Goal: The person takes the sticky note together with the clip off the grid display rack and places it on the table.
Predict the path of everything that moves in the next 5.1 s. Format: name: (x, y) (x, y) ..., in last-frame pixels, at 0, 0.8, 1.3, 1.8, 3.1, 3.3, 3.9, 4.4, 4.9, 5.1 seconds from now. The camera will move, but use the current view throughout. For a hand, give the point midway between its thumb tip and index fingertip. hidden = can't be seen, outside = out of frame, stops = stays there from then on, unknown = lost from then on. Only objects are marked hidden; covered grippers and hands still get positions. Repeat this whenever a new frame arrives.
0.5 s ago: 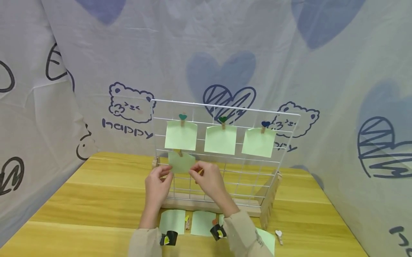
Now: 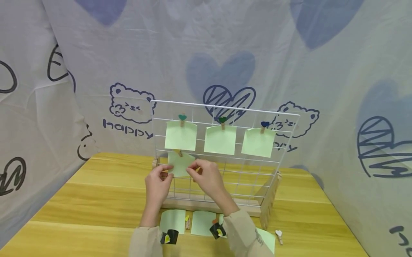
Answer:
right hand: (187, 167) (185, 163) (182, 160) (181, 152) (176, 147) stops

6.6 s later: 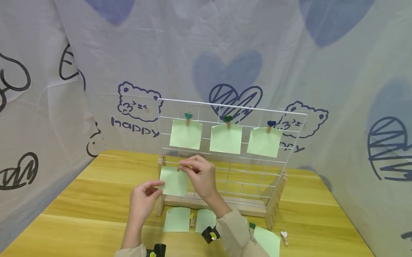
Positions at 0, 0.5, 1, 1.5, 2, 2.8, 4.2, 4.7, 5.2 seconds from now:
light green sticky note: (173, 181) (163, 189) (152, 195) (136, 201) (135, 208) (138, 222) (143, 226) stops
yellow heart clip: (179, 168) (173, 179) (170, 187) (167, 196) (161, 205) (161, 219) (161, 228) stops
left hand: (164, 184) (153, 192) (143, 197) (128, 204) (128, 210) (129, 222) (131, 220) (135, 211) (145, 196)
right hand: (180, 163) (175, 171) (172, 181) (168, 189) (162, 198) (162, 212) (160, 219) (167, 207) (173, 198)

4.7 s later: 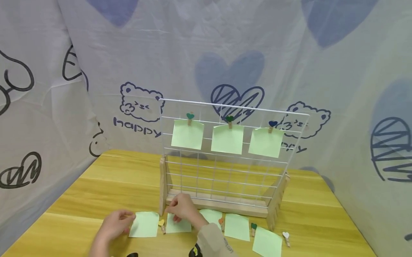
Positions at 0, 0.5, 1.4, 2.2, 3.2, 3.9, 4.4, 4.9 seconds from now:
left hand: (137, 210) (147, 195) (161, 178) (168, 164) (175, 138) (178, 137) stops
right hand: (169, 207) (175, 198) (181, 174) (191, 141) (187, 118) (187, 115) stops

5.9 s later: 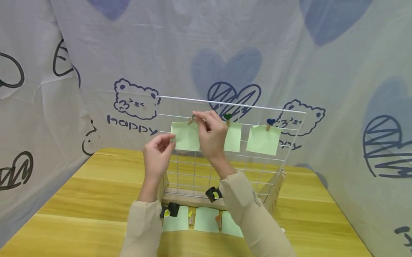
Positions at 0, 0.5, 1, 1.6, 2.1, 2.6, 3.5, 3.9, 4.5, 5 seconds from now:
light green sticky note: (185, 136) (183, 142) (184, 153) (184, 166) (179, 181) (172, 194) (155, 211) (146, 222) (144, 240) (144, 243)
teal heart clip: (192, 119) (193, 129) (196, 142) (198, 154) (196, 167) (195, 178) (186, 208) (186, 212) (178, 230) (174, 243)
left hand: (175, 139) (172, 145) (172, 155) (171, 164) (167, 177) (159, 189) (144, 204) (137, 215) (135, 230) (134, 237)
right hand: (194, 115) (195, 125) (197, 139) (200, 152) (196, 164) (195, 174) (186, 199) (184, 203) (177, 219) (174, 231)

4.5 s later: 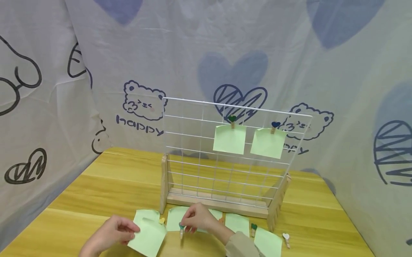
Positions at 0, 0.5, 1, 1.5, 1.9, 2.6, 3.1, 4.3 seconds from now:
light green sticky note: (148, 237) (144, 241) (145, 245) (149, 246) (146, 241) stops
teal heart clip: (182, 229) (177, 242) (177, 246) stops
left hand: (139, 228) (139, 234) (138, 241) (137, 244) (138, 239) (155, 219) (175, 198) (204, 180)
right hand: (181, 218) (177, 230) (178, 233) (179, 234) (181, 232) (189, 215) (201, 201) (220, 170)

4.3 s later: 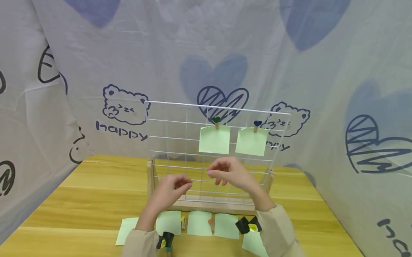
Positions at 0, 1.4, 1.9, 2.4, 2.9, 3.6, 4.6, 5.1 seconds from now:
dark green heart clip: (216, 122) (216, 122) (216, 121) (216, 121) (217, 123) (217, 124) (221, 123) (226, 120)
left hand: (191, 182) (196, 148) (202, 144) (203, 144) (200, 143) (200, 141) (199, 143) (196, 145)
right hand: (206, 171) (216, 118) (214, 118) (213, 119) (214, 122) (214, 124) (217, 121) (224, 119)

